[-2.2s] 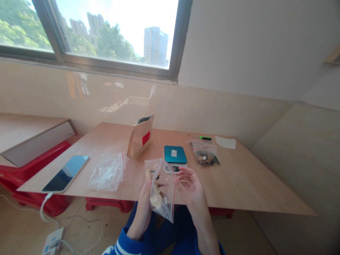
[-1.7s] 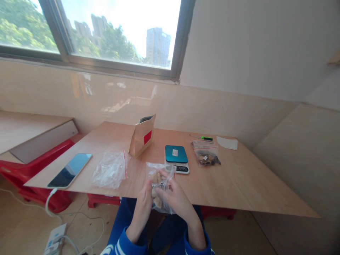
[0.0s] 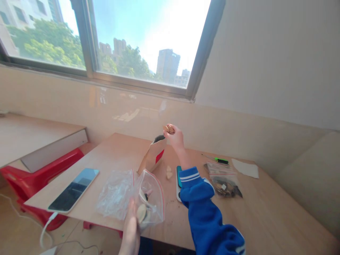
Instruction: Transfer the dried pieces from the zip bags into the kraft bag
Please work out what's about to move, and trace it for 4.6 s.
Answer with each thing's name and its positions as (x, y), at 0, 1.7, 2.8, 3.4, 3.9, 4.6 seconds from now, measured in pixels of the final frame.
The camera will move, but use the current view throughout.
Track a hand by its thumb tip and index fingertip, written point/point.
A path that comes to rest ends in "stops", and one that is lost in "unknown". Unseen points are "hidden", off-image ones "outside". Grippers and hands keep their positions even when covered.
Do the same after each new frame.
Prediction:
clear zip bag with red seal: hidden (141, 208) hidden (152, 202) (146, 197) (118, 194)
bunch of pale and dark dried pieces: hidden (135, 219) hidden (151, 207) (158, 193) (160, 137)
right hand: (165, 132)/(166, 126) (171, 176)/(168, 174) (164, 176)/(159, 180) (150, 215)/(150, 195) (156, 199)/(161, 187) (159, 139)/(158, 135)

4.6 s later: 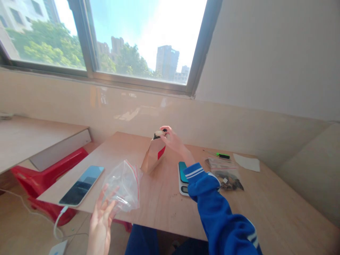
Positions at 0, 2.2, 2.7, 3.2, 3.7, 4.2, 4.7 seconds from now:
clear zip bag with red seal: (226, 176) (223, 173) (229, 179) (182, 211) (178, 215) (179, 224) (183, 236)
left hand: (116, 199)/(106, 186) (126, 179)/(131, 175) (165, 202)/(172, 201) unknown
right hand: (160, 135)/(159, 131) (230, 173)/(227, 171) (240, 174)/(241, 181) (193, 204)/(188, 209) (180, 216)/(178, 221) (175, 222)/(180, 233) (182, 225)/(183, 233)

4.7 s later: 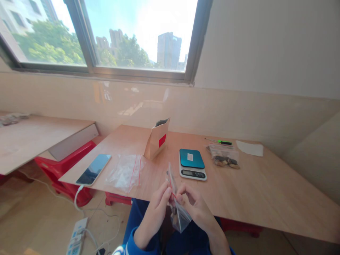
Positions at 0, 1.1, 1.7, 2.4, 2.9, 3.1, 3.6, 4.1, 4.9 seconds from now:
clear zip bag with red seal: (177, 203) (169, 192) (192, 195) (171, 191) (170, 194) (167, 191) (158, 180) (146, 176) (148, 169)
bunch of dark dried slices: hidden hidden hidden hidden (175, 189) (174, 184) (175, 151) (157, 123) hidden
left hand: (170, 189)/(176, 188) (172, 189)/(170, 200) (164, 190)/(171, 186) (165, 187)/(166, 178) (166, 186)/(172, 188) (161, 183)/(167, 186) (146, 178)/(155, 174) (137, 175)/(142, 172) (145, 179)/(144, 169)
right hand: (176, 195)/(178, 202) (176, 189)/(178, 193) (212, 179)/(212, 183) (178, 191)/(174, 177) (171, 198)/(169, 183) (172, 192)/(172, 185) (177, 150)/(180, 148) (159, 120)/(156, 121) (156, 180)/(148, 173)

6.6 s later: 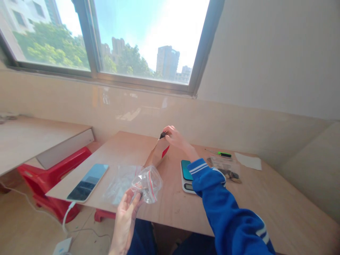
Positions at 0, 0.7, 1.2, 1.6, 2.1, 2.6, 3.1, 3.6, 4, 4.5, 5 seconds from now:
clear zip bag with red seal: (147, 184) (150, 187) (151, 186) (149, 186) (151, 179) (151, 181) (141, 184) (157, 179) (153, 189) (154, 193) (140, 182)
dark dried piece: (140, 194) (142, 196) (143, 195) (141, 195) (146, 191) (163, 165) hidden hidden hidden hidden hidden
left hand: (138, 193)/(134, 187) (141, 194)/(137, 188) (140, 195)/(136, 187) (139, 195)/(136, 188) (142, 194)/(138, 183) (141, 192)/(136, 182) (131, 191)/(127, 183) (140, 195)/(134, 180) (144, 184)/(139, 175) (145, 187)/(140, 181) (129, 179)/(125, 172)
right hand: (168, 137)/(163, 134) (167, 133)/(165, 127) (167, 135)/(164, 131) (166, 132)/(166, 132) (164, 166)/(161, 170) (166, 161)/(164, 160) (170, 133)/(165, 131) (159, 161)/(159, 158) (157, 171)/(157, 163) (172, 167)/(164, 171) (197, 160)/(191, 159)

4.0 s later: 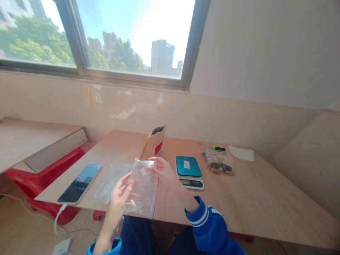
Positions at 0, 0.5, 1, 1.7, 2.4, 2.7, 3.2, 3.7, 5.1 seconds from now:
clear zip bag with red seal: (143, 187) (144, 191) (130, 181) (122, 184) (118, 185) stops
clear zip bag with red seal: (219, 164) (219, 164) (219, 164) (221, 165) (164, 193) (167, 204) (196, 210) (184, 217) (165, 206)
bunch of tan and dark dried slices: hidden hidden hidden hidden hidden hidden (195, 207) (175, 206) (168, 197)
left hand: (135, 182)/(131, 173) (135, 185)/(132, 179) (120, 178)/(116, 172) (126, 183)/(128, 180) (176, 197)/(177, 204) (172, 202)/(175, 209) (177, 214)/(172, 234) (167, 204)/(173, 193) (155, 193)/(160, 193)
right hand: (147, 169)/(148, 161) (163, 164)/(156, 168) (190, 155)/(184, 155) (225, 158)/(225, 162) (173, 196)/(170, 204) (172, 203)/(173, 210) (209, 191)/(208, 196) (200, 197)/(199, 194) (169, 199)/(171, 194)

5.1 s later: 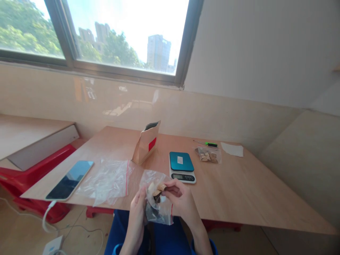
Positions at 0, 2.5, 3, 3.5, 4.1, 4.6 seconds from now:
clear zip bag with red seal: (157, 198) (139, 187) (140, 185) (140, 182) (146, 184) (143, 180)
bunch of tan and dark dried slices: (160, 190) (150, 126) (151, 126) hidden hidden hidden
small bunch of pale dried pieces: hidden (132, 184) (133, 182) (134, 180) (145, 179) (164, 124)
left hand: (148, 186)/(153, 187) (130, 183)/(135, 180) unknown
right hand: (161, 191)/(163, 187) (152, 126)/(150, 127) (154, 126)/(152, 125) (161, 129)/(153, 127) (148, 192)/(140, 176) (164, 128)/(164, 122)

